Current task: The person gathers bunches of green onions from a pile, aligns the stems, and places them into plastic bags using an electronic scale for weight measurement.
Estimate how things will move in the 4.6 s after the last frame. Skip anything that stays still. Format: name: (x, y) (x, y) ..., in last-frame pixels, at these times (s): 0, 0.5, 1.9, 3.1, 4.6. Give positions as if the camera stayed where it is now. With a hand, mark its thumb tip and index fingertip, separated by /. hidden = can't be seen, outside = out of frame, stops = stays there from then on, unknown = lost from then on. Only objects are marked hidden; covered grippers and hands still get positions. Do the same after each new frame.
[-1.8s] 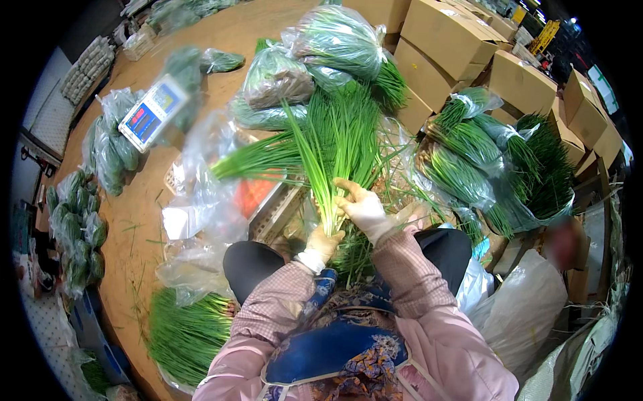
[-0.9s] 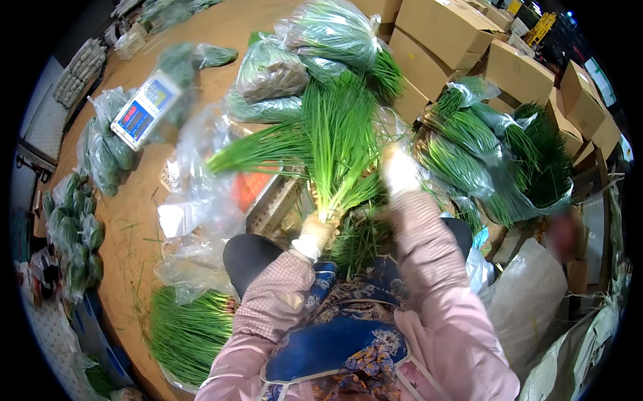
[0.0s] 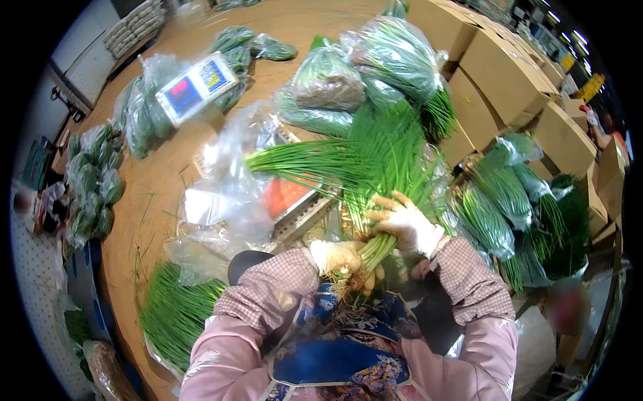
bunch of green onions: (394, 213) (350, 161) hidden hidden hidden
bunch of green onions: hidden hidden (386, 193) (378, 159) (383, 190)
clear plastic bag: (241, 160) (228, 150) (238, 162) stops
left hand: (362, 273)/(382, 273) (249, 167)/(236, 157) (346, 208)/(351, 201) (369, 226)/(364, 223) (364, 236)/(381, 234)
right hand: (387, 240)/(373, 228) (322, 171)/(322, 159) (363, 238)/(369, 235) (372, 220)/(374, 217) (408, 243)/(404, 230)

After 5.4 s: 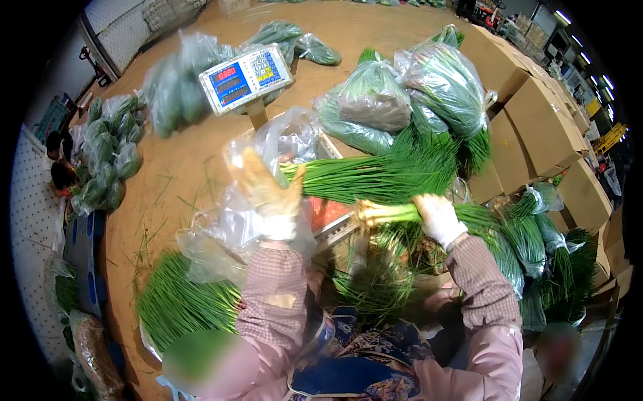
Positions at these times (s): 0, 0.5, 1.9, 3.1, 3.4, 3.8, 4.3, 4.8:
bunch of green onions: (437, 214) (344, 179) hidden hidden hidden hidden hidden hidden
bunch of green onions: hidden hidden (427, 211) (430, 219) (420, 221) (421, 225) (432, 208) (410, 164)
clear plastic bag: (276, 165) (277, 146) (264, 179) stops
left hand: (291, 166)/(264, 152) (288, 170)/(290, 150) (401, 243)/(395, 248) (407, 234)/(407, 242) (398, 243)/(398, 236) (401, 251)/(402, 246) (416, 223)/(415, 219) (407, 190)/(407, 185)
right hand: (421, 211)/(417, 204) (281, 156)/(278, 143) (423, 241)/(418, 240) (475, 255)/(483, 255) (413, 241)/(404, 243) (409, 241)/(403, 238) (448, 238)/(440, 239) (395, 251)/(399, 248)

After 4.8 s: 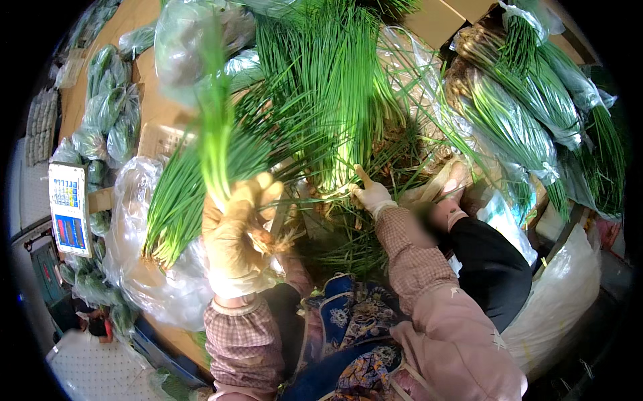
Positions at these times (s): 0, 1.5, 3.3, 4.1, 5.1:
bunch of green onions: (216, 145) (197, 119) (313, 194) (358, 221) (306, 232)
left hand: (243, 195)/(243, 179) (236, 208)/(242, 148) (339, 254)/(350, 239) (347, 290)/(345, 270) (372, 322)/(372, 295)
right hand: (354, 184)/(359, 172) (327, 194)/(327, 185) (372, 239)/(365, 230) (354, 278)/(337, 254) (348, 306)/(311, 317)

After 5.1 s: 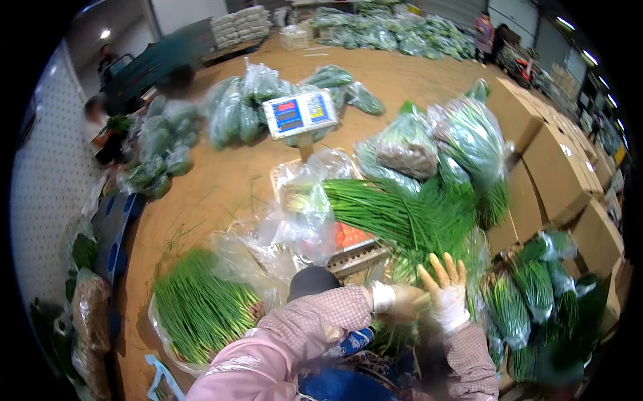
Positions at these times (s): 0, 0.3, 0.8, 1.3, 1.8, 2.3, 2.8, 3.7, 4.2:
bunch of green onions: (442, 246) (475, 268) (437, 209) (367, 212) hidden hidden hidden hidden hidden
bunch of green onions: hidden hidden hidden hidden hidden hidden hidden (437, 264) (445, 253)
clear plastic bag: (306, 200) (306, 200) (317, 198) (325, 181) (309, 188) stops
left hand: (420, 316)/(425, 306) (437, 258)/(430, 250) (331, 201)/(314, 183) (332, 181)/(330, 174) (386, 213)/(391, 203) (412, 250)/(417, 242) (411, 249)/(413, 246) (417, 269)/(419, 266) (427, 276)/(428, 274)
right hand: (424, 292)/(427, 269) (445, 270)/(451, 255) (427, 208)/(423, 202) (314, 218)/(315, 203) (414, 308)/(414, 306) (373, 349)/(376, 350) (371, 353)/(376, 350) (413, 287)/(418, 290) (452, 283)/(445, 279)

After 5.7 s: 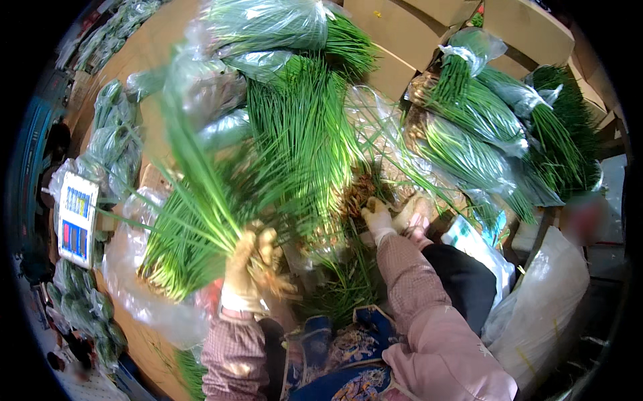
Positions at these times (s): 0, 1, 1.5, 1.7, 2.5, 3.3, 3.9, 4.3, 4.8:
bunch of green onions: (206, 195) (249, 195) (256, 192) (258, 193) (300, 200) (289, 242) (294, 237) (295, 239) (286, 265)
left hand: (250, 242)/(260, 232) (287, 240)/(295, 240) (294, 236)/(303, 237) (296, 236)/(304, 235) (346, 266)/(348, 249) (348, 296)/(342, 283) (343, 300)/(342, 289) (351, 305)/(343, 289) (338, 305)/(340, 284)
right hand: (362, 209)/(370, 198) (381, 168)/(384, 175) (351, 186)/(366, 181) (369, 185)/(376, 180) (334, 292)/(342, 254) (281, 297)/(297, 283) (544, 250)/(517, 230) (279, 263)/(306, 244) (372, 319)/(359, 323)

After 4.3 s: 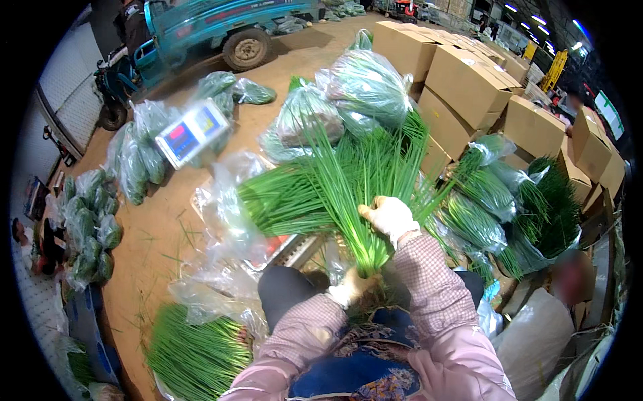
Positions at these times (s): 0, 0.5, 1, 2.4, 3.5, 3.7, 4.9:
bunch of green onions: (367, 211) (364, 213) (359, 214) (380, 223) (375, 226) (367, 227) (403, 196)
clear plastic bag: (231, 206) (231, 206) (231, 206) (231, 206) (231, 206) (231, 206) (219, 201)
left hand: (380, 278)/(375, 269) (376, 267)/(378, 259) (368, 269)/(368, 263) (385, 280)/(381, 267) (382, 282)/(381, 269) (378, 282)/(376, 271) (265, 190)/(236, 175)
right hand: (363, 208)/(375, 212) (413, 232)/(405, 236) (397, 251)/(396, 243) (383, 262)/(370, 261) (385, 273)/(386, 272) (402, 277)/(400, 277) (385, 205)/(374, 192)

